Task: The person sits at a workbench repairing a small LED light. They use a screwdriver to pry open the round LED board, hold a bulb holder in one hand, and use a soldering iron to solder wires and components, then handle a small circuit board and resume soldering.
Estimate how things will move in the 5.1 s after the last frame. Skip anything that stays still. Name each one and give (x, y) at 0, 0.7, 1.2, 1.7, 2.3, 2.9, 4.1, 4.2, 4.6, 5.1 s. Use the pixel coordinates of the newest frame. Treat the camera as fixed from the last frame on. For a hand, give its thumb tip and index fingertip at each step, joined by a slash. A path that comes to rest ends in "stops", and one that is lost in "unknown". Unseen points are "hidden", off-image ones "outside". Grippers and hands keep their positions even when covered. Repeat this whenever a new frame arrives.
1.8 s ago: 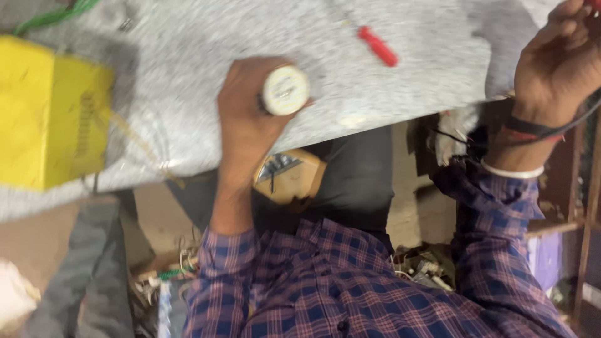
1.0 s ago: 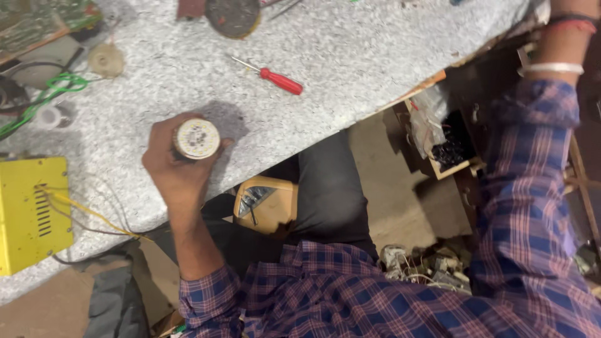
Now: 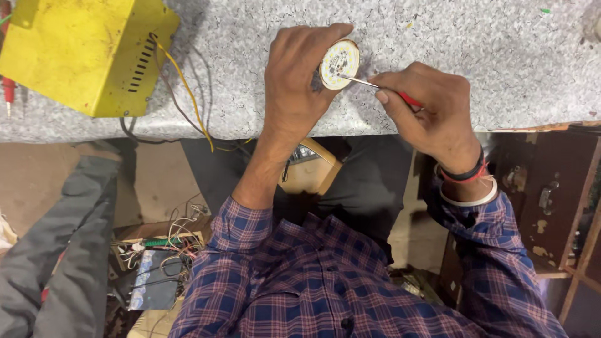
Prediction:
cream bulb housing with metal cap: (333, 68) (340, 69) (335, 64) (333, 66) (340, 73) (342, 74) (339, 71) (340, 70) (331, 68) (343, 80)
round white LED board: (339, 65) (344, 66) (338, 64) (327, 57) (344, 69) (346, 72) (343, 86) (342, 89) (397, 54) (392, 33)
small red-handled screwdriver: (390, 92) (391, 90) (380, 88) (369, 84) (387, 91) (376, 83) (375, 87) (378, 89) (419, 51) (372, 103)
left hand: (352, 74)/(348, 27) (346, 69)/(350, 34) (341, 67)/(341, 35) (344, 70)/(333, 31) (340, 69)/(351, 38) (336, 72)/(362, 38) (353, 74)/(357, 49) (349, 73)/(355, 49) (332, 72)/(345, 44) (338, 79)/(363, 55)
right hand: (384, 93)/(381, 83) (380, 90)/(382, 81) (367, 90)/(367, 80) (358, 90)/(355, 85) (358, 96)/(369, 73) (348, 82)/(363, 63) (355, 95)/(367, 86) (359, 98)/(369, 88) (385, 58)/(401, 55) (345, 88)/(348, 75)

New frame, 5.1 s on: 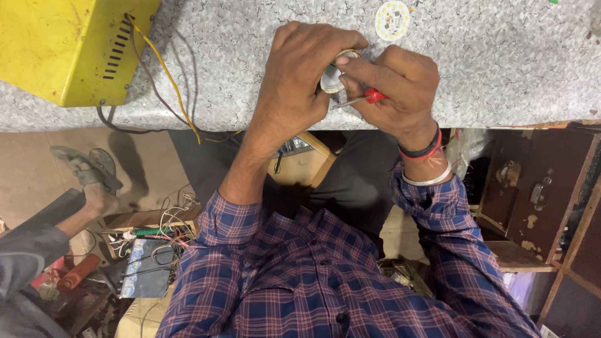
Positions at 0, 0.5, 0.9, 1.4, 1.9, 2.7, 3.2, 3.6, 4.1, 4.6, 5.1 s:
cream bulb housing with metal cap: (337, 71) (341, 73) (341, 76) (332, 65) (338, 64) (353, 75) (349, 68) (355, 75) (334, 57) (344, 73) (336, 72)
small red-handled screwdriver: (367, 97) (369, 99) (367, 108) (393, 85) (471, 16) (413, 22) stops
left hand: (332, 70)/(359, 45) (347, 72)/(355, 50) (346, 73)/(354, 53) (327, 61)/(351, 35) (326, 68)/(353, 26) (351, 73)/(343, 6) (334, 71)/outside (344, 78)/(368, 14) (346, 78)/(356, 23) (361, 100)/(354, 33) (328, 79)/(320, 63)
right hand: (340, 79)/(342, 66) (347, 88)/(344, 78) (341, 94)/(345, 85) (354, 81)/(373, 42) (439, 13)/(466, 5) (354, 95)/(364, 33) (361, 75)/(360, 61) (357, 73)/(361, 64) (361, 72)/(375, 44) (347, 69)/(355, 51) (349, 69)/(354, 48)

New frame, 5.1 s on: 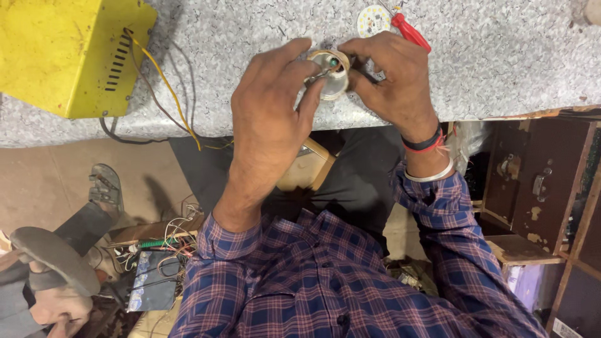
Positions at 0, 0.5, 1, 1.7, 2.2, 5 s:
cream bulb housing with metal cap: (329, 73) (334, 66) (342, 74) (323, 71) (349, 79) (330, 51)
left hand: (321, 80)/(313, 65) (326, 73)/(316, 68) (334, 80)/(323, 75) (304, 94)/(297, 73) (331, 88)/(331, 65) (326, 56)/(332, 39)
right hand: (342, 71)/(345, 49) (346, 72)/(348, 45) (351, 69)/(349, 47) (341, 84)/(347, 54) (362, 98)/(372, 60) outside

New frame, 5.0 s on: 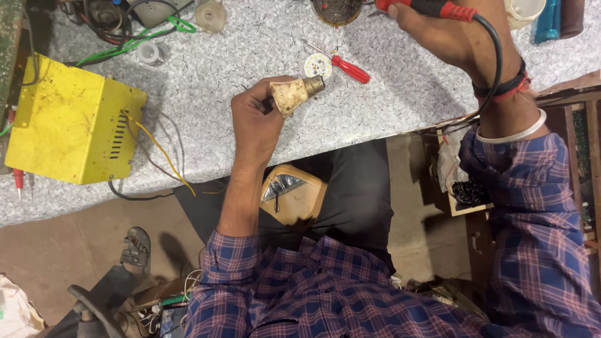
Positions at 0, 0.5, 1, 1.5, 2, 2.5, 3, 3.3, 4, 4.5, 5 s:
cream bulb housing with metal cap: (296, 92) (273, 93) stops
red and black soldering iron: (399, 4) (394, 59) (384, 68) (384, 71) (382, 71) (382, 71) (382, 73) (381, 72) (380, 71) stops
left hand: (294, 97)/(295, 83) (277, 101)/(274, 81) (275, 97)/(271, 78) (274, 96)/(271, 80) (273, 96)/(271, 81) (275, 97)/(272, 82) (275, 99)/(272, 83) (275, 98)/(274, 83) stops
right hand: (398, 13)/(397, 8) (420, 66)/(412, 50) (407, 84)/(403, 61) (397, 90)/(404, 66) (393, 92)/(402, 71) (395, 92)/(403, 73) (395, 93)/(403, 74) (394, 93)/(402, 74) (394, 89)/(402, 71) (394, 90)/(402, 72) (390, 89)/(396, 72)

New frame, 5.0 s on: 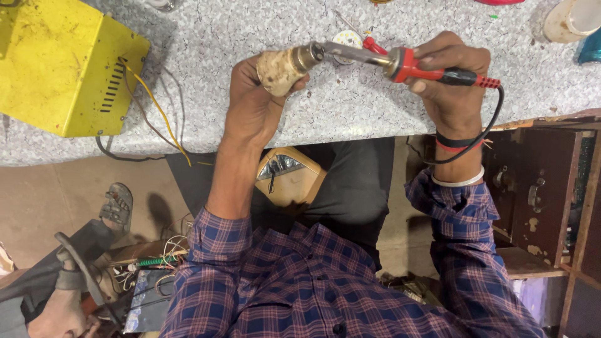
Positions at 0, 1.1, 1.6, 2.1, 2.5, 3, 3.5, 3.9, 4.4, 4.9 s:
red and black soldering iron: (404, 65) (408, 68) (406, 70) (409, 68) (412, 71) (413, 59) (416, 60) (423, 54) (421, 56) (417, 64)
right hand: (415, 85)/(426, 68) (418, 90)/(429, 71) (410, 95)/(425, 79) (417, 91)/(430, 73) (423, 92)/(435, 73) (439, 71)/(435, 52) (444, 69)/(435, 60) (465, 48)/(434, 51) (453, 62)/(437, 53) (439, 79)/(440, 59)

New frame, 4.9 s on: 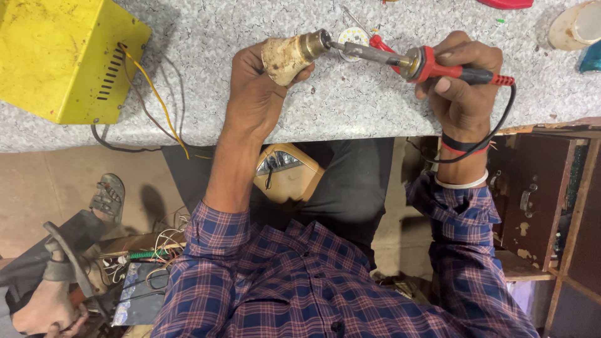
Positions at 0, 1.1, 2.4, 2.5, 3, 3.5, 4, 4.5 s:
right hand: (443, 81)/(444, 61) (434, 88)/(441, 69) (425, 93)/(436, 73) (423, 94)/(435, 76) (424, 91)/(433, 73) (428, 89)/(437, 68) (431, 90)/(440, 68) (434, 87)/(442, 65)

